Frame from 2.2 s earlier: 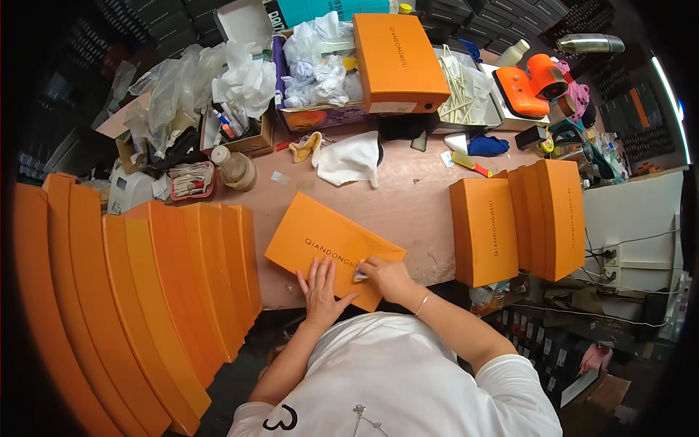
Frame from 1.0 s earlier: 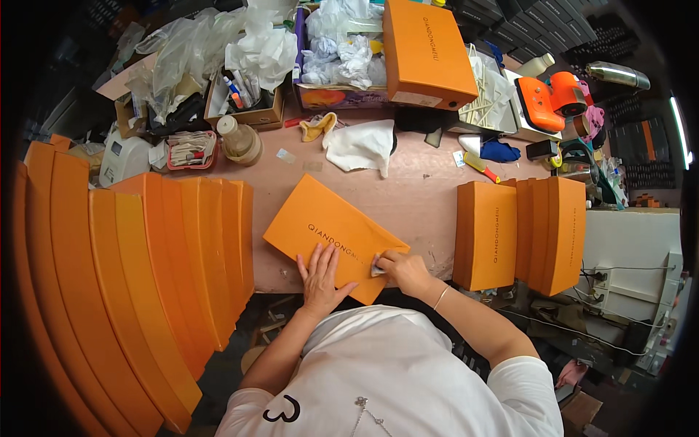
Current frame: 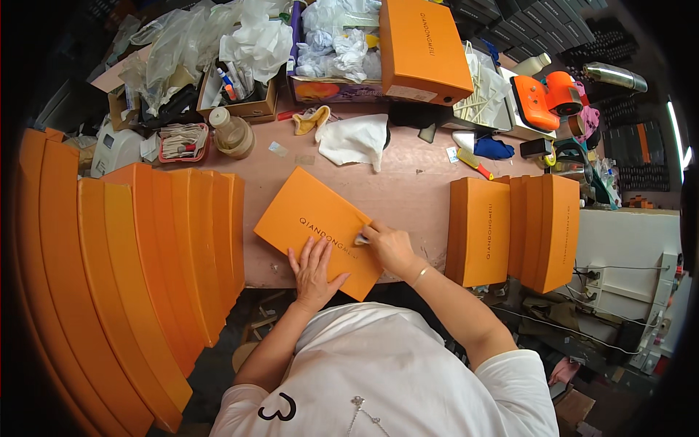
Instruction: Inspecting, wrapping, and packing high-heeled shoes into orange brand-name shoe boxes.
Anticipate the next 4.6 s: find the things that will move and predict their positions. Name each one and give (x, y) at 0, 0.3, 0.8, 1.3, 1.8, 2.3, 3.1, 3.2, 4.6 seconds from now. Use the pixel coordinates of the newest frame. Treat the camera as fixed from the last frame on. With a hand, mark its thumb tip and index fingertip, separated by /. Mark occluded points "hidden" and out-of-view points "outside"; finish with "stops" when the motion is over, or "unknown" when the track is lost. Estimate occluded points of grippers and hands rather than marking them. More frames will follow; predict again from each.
orange shoe box base: hidden hidden hidden hidden hidden hidden (328, 242) (326, 242) (387, 238)
long yellow wiping cloth: (362, 238) (361, 239) (371, 259) (348, 251) (354, 257) (364, 251) (453, 163) stops
left hand: (345, 275)/(329, 243) (344, 274)/(330, 245) (343, 275)/(331, 247) (343, 277)/(333, 249) (344, 277)/(330, 245) (343, 275)/(329, 244) (312, 261)/(302, 251) (316, 258)/(305, 247) (358, 284)/(357, 273)
right hand: (373, 244)/(366, 235) (371, 243)/(367, 236) (384, 258)/(376, 251) (360, 256)/(352, 249) (364, 260)/(358, 254) (373, 255)/(366, 248) (374, 211)/(380, 200) (368, 228)/(376, 218) (440, 266)/(437, 263)

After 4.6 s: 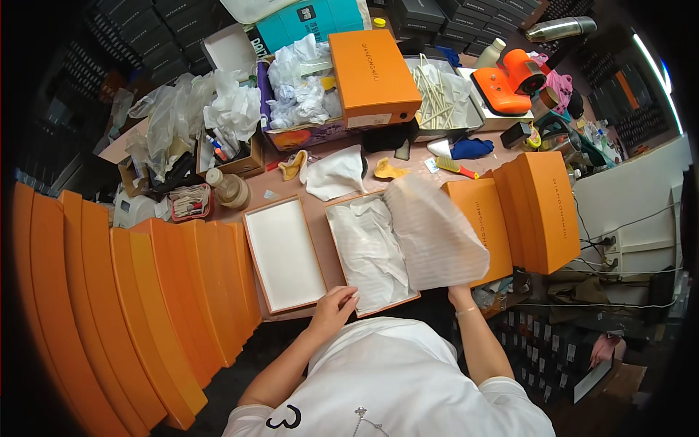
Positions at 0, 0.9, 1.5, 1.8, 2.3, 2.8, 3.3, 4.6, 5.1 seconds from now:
orange shoe box base: (371, 253) (378, 255) (378, 255) (378, 255) (378, 255) (351, 263) (357, 254) (336, 259) (336, 259)
white striped wrapping sheet: (435, 232) (436, 228) (385, 257) (369, 257) (338, 267) (348, 257) (354, 237) stops
white shoe dust bag: (371, 246) (378, 233) (436, 178) (422, 187) (422, 187) (422, 187) (422, 187) (331, 275) (347, 266)
white shoe dust bag: hidden hidden (377, 261) (374, 259) (341, 272) (349, 264) stops
left hand: (360, 302)/(359, 292) (359, 288)/(355, 284) (321, 290)/(313, 291) (300, 282)/(288, 267) (259, 299)/(249, 288) (327, 269)/(314, 257) (330, 260)/(316, 246) (302, 275)/(318, 270) (309, 277)/(319, 268)
right hand: (441, 272)/(437, 270) (394, 233)/(393, 225) (421, 221)/(428, 208) (368, 267)/(378, 260) (335, 279)/(344, 269) (379, 276)/(388, 252) (384, 258)/(391, 239) (368, 282)/(364, 267) (375, 270)/(368, 246)

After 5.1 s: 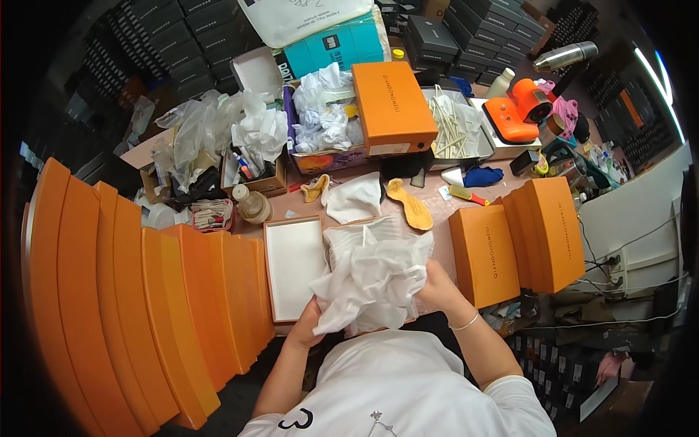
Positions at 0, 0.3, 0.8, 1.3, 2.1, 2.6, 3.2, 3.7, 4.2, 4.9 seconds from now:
white shoe dust bag: (369, 282) (340, 267) (294, 203) stops
white shoe dust bag: (378, 276) (378, 276) (378, 276) (378, 276) (378, 276) (378, 276) (367, 274) (357, 271) (353, 282) (345, 272)
rose-gold high-heeled sandal: hidden (448, 257) (413, 270) (361, 281) (372, 287) (369, 285) (293, 263) stops
left hand: (328, 293)/(338, 285) (263, 272)/(265, 260) (302, 263)/(293, 240) (344, 279)/(366, 277) (351, 274)/(374, 277) (349, 279)/(363, 276) (331, 278)/(312, 258) (298, 255)/(317, 248) (292, 259)/(308, 254) (287, 264)/(288, 253)
right hand: (394, 287)/(389, 265) (439, 262)/(440, 243) (438, 249)/(432, 236) (384, 291)/(382, 278) (378, 291)/(364, 295) (388, 270)/(365, 281) (368, 293)/(374, 284) (424, 258)/(425, 238) (389, 328)/(393, 326) (444, 278)/(445, 267)

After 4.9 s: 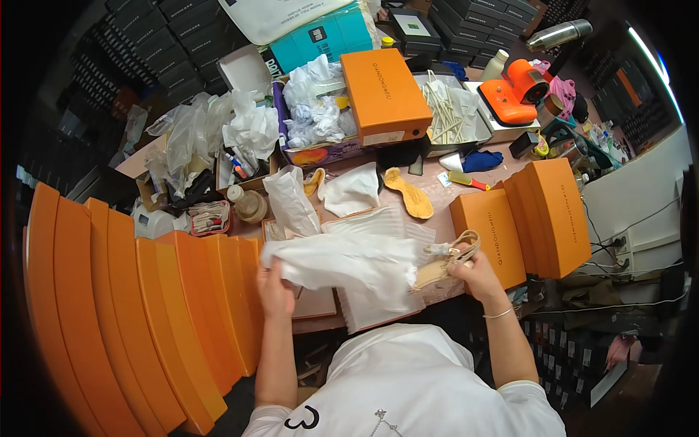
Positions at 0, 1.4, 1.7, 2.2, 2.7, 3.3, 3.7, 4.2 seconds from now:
long yellow wiping cloth: (410, 193) (410, 193) (410, 193) (410, 193) (410, 193) (410, 193) (397, 180) (408, 194)
white shoe dust bag: (344, 268) (363, 254) stops
rose-gold high-heeled sandal: (442, 262) (372, 276) (371, 274) (331, 262) (388, 264) (377, 328) (361, 320) (342, 335)
left hand: (285, 262)/(286, 252) (371, 267)/(385, 263) (372, 276)/(371, 261) (322, 245)/(336, 241) (366, 256)/(374, 248) (372, 281)/(404, 286) (345, 285)/(377, 278) (318, 306)/(344, 293)
right hand: (447, 268)/(447, 256) (375, 317)/(379, 299) (380, 273)/(383, 264) (483, 324)/(488, 315) (406, 298)/(408, 261) (391, 307)/(374, 299) (403, 199)/(404, 195) (326, 174)/(330, 172)

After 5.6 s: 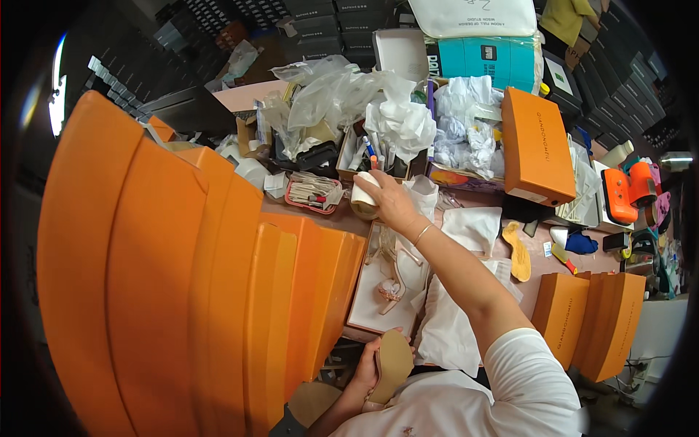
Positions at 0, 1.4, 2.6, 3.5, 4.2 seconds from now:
small yellow and white cloth: (365, 189) (428, 375) (444, 380) (446, 334) (429, 364)
rose-gold high-heeled sandal: (389, 369) (418, 368) (429, 367) (428, 371) (421, 362)
left hand: (377, 337)/(400, 328) (422, 331)/(445, 326) (432, 333)/(454, 326) (425, 326)/(452, 327) (424, 324)/(447, 321)
right hand: (373, 197)/(357, 177) (439, 376)/(433, 368) (452, 373)/(458, 369) (446, 356)/(450, 350) (434, 380)/(439, 372)

